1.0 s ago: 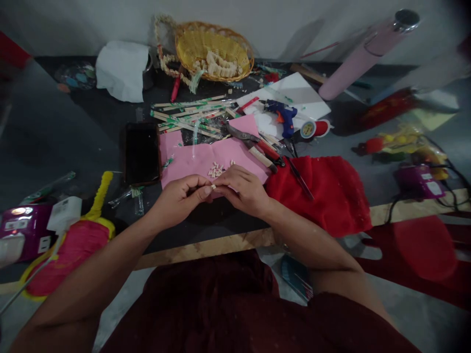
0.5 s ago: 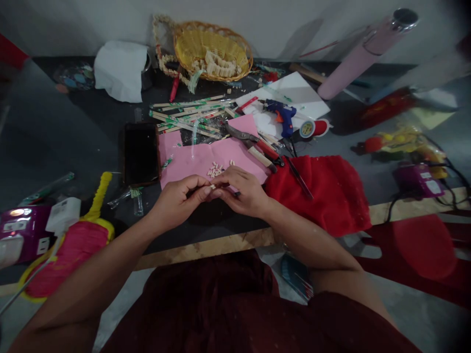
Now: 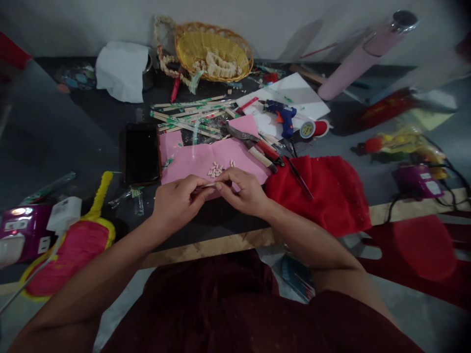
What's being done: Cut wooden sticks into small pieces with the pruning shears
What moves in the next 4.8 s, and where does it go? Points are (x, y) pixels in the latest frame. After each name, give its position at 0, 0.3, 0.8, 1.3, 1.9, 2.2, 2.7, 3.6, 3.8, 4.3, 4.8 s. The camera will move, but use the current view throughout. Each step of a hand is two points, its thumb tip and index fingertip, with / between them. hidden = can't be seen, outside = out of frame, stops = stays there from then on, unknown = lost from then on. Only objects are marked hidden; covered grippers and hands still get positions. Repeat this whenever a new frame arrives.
short thin wooden stick: (211, 185) (211, 185) (212, 184) (206, 180) (204, 177) (204, 178) (205, 177) (208, 180) stops
left hand: (210, 189)/(208, 184) (207, 187)/(205, 185) (208, 186)/(207, 185) (205, 183)/(202, 181) (202, 179)/(200, 178) (203, 180)/(201, 179) (203, 180)/(201, 178) (207, 183)/(205, 182) stops
right hand: (218, 185)/(218, 187) (215, 189)/(215, 188) (214, 188)/(215, 187) (227, 171)/(226, 171) (220, 176)/(213, 175) (216, 179)/(213, 175) (216, 176)/(212, 176) (215, 179)/(211, 181) (213, 185)/(211, 180) stops

